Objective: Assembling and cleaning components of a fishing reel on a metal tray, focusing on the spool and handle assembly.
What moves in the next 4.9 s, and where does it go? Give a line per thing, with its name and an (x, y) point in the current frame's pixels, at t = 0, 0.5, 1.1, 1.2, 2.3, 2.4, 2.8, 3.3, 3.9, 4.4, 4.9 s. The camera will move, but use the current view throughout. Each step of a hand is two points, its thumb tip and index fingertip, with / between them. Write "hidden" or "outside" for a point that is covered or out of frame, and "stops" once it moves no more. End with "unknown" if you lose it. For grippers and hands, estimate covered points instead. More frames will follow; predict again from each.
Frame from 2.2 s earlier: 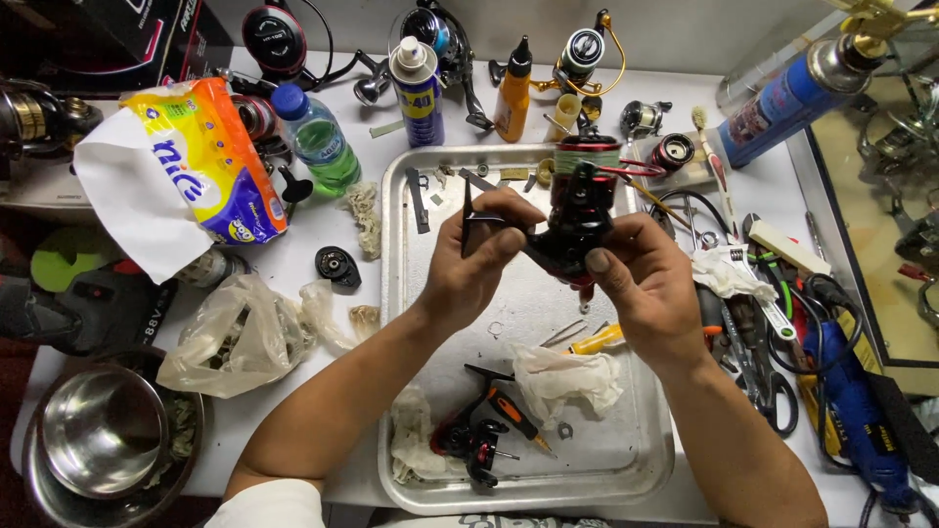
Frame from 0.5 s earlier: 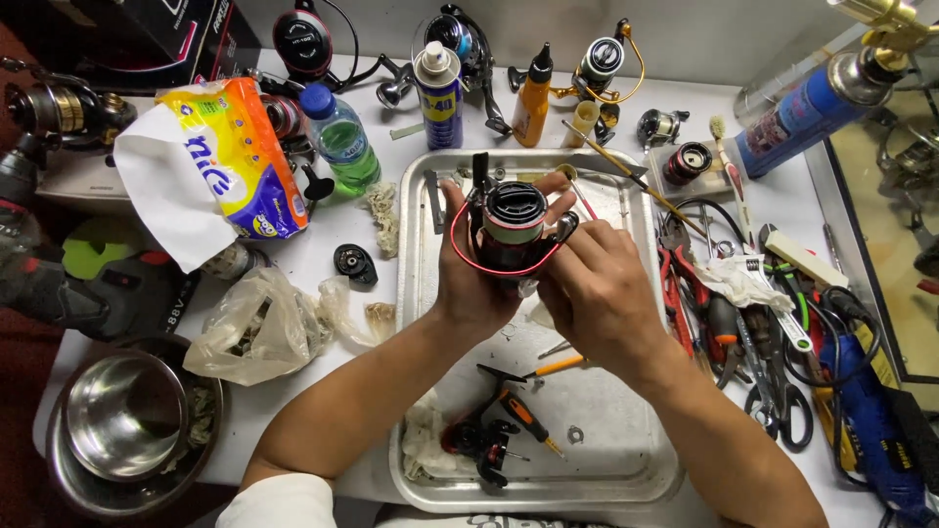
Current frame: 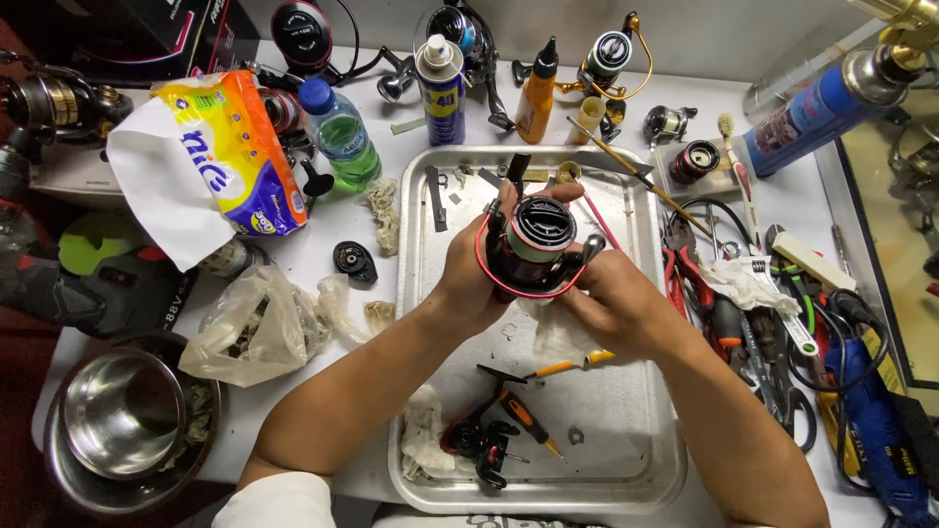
black and red spinning reel with green line: (530, 246) (522, 253) (528, 242) (516, 235) (559, 243) (568, 240) (542, 213) (528, 210) (533, 222) (536, 233) (557, 244)
crumpled white tissue: (555, 323) (544, 320) (530, 307) (530, 304) hidden hidden (553, 289) (566, 203) (574, 193) (579, 195) (653, 215)
left hand: (508, 186)/(570, 189) (497, 175)/(555, 199) (479, 182)/(521, 207) (471, 174)/(513, 198) (542, 233)/(507, 245) (556, 239)/(515, 247) (529, 213)/(497, 229) (509, 198)/(526, 215) (521, 208)/(543, 194) (533, 219)/(544, 227) (538, 227)/(537, 237)
right hand: (543, 279)/(546, 299) (555, 271)/(549, 300) (544, 268)/(557, 281) (545, 270)/(559, 289) (542, 296)/(567, 225) (555, 279)/(568, 228) (568, 265)/(580, 239) (523, 281)/(529, 254) (531, 274)/(526, 235) (527, 282)/(535, 237) (706, 243)/(691, 222)

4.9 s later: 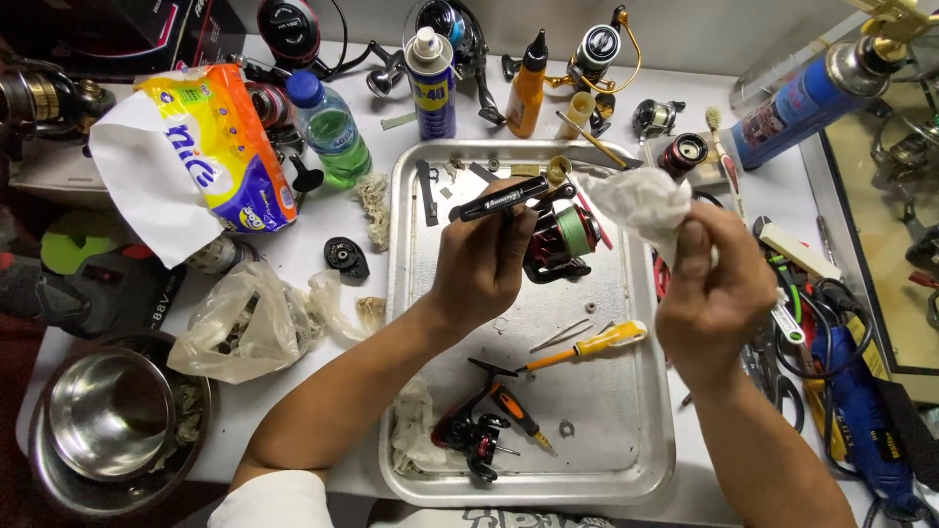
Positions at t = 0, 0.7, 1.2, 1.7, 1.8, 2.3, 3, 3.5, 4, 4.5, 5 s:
black and red spinning reel with green line: (546, 235) (542, 238) (533, 226) (542, 235) (548, 237) (544, 250) (522, 232) (528, 235) (541, 256) (528, 251) (524, 252)
crumpled white tissue: (640, 204) (632, 228) (565, 230) (619, 265) (622, 255) (614, 271) (561, 243) (592, 245) (607, 262) (551, 259) (554, 237)
left hand: (527, 217)/(526, 228) (529, 212)/(524, 230) (528, 205)/(534, 208) (527, 195)/(541, 202) (527, 206)/(535, 219) (523, 209)/(541, 235) (507, 184)/(510, 229) (506, 177)/(508, 231) (519, 184)/(538, 233) (519, 187)/(526, 236) (528, 204)/(522, 253)
right hand: (692, 231)/(677, 211) (651, 225)/(647, 208) (517, 322)/(533, 268) (641, 260)/(624, 249) (628, 228)/(611, 220) (590, 277)/(576, 219) (513, 322)/(520, 263) (580, 290)/(555, 288) (569, 282)/(572, 229) (551, 293)/(546, 269) (513, 303)/(538, 247)

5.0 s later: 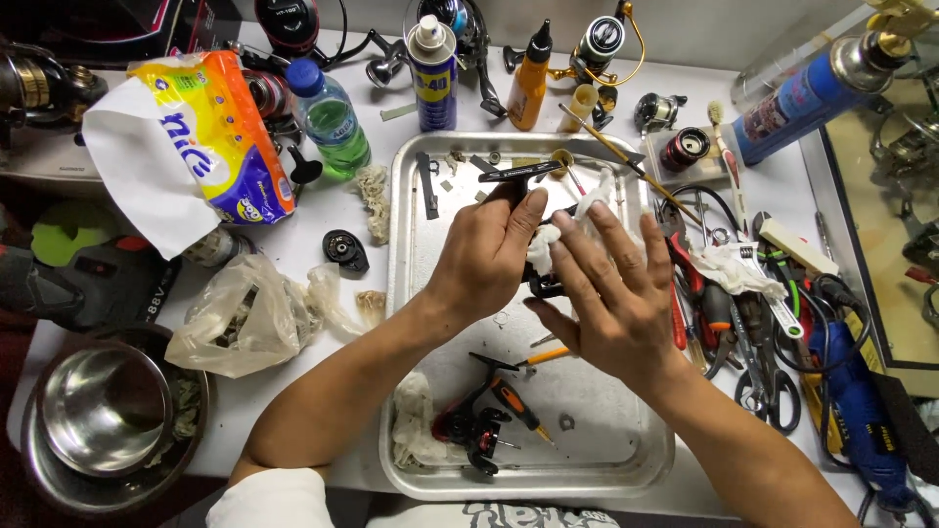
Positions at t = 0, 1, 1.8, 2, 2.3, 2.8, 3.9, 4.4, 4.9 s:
black and red spinning reel with green line: (534, 246) (540, 249) (569, 260) (566, 268) (567, 276) (561, 293) (527, 207) (511, 199) (505, 196)
crumpled white tissue: (565, 232) (572, 242) (636, 220) (592, 222) (692, 223) (600, 254) (581, 234) (545, 217) (534, 226)
left hand: (540, 198)/(531, 248) (543, 212)/(542, 221) (563, 246)/(554, 244) (574, 270)/(564, 258) (564, 305)/(561, 265) (522, 274)/(540, 274) (451, 172)/(480, 209) (433, 158)/(466, 197) (423, 161)/(456, 192)
right hand: (522, 298)/(549, 242) (531, 298)/(558, 201) (664, 228)/(634, 215) (600, 266)/(582, 246) (764, 213)/(722, 209) (622, 258)/(595, 255) (578, 240)/(582, 221) (545, 248)/(538, 226) (554, 267)/(526, 224)

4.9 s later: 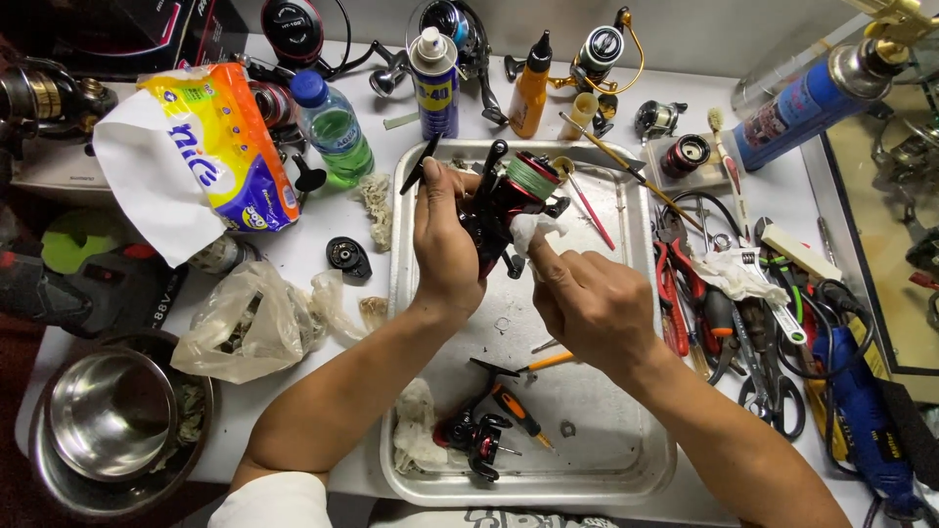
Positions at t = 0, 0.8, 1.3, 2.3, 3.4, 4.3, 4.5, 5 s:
black and red spinning reel with green line: (502, 202) (513, 199) (533, 212) (523, 217) (542, 171) (546, 224) (532, 214) (539, 212)
crumpled white tissue: (531, 232) (506, 268) (527, 259) (529, 279) (596, 218) (586, 278) (613, 247) (569, 278)
left hand: (421, 168)/(453, 199) (442, 181)/(485, 183) (488, 219)/(514, 227) (430, 179)/(472, 210) (483, 152)/(543, 164) (574, 259)/(556, 190) (563, 244)/(546, 189) (574, 240)/(551, 203)
right hand: (552, 272)/(523, 230) (518, 295)/(486, 268) (537, 296)/(509, 224) (544, 291)/(529, 289) (593, 230)/(591, 211) (570, 302)/(565, 269) (617, 277)/(614, 206) (570, 287)/(571, 287)

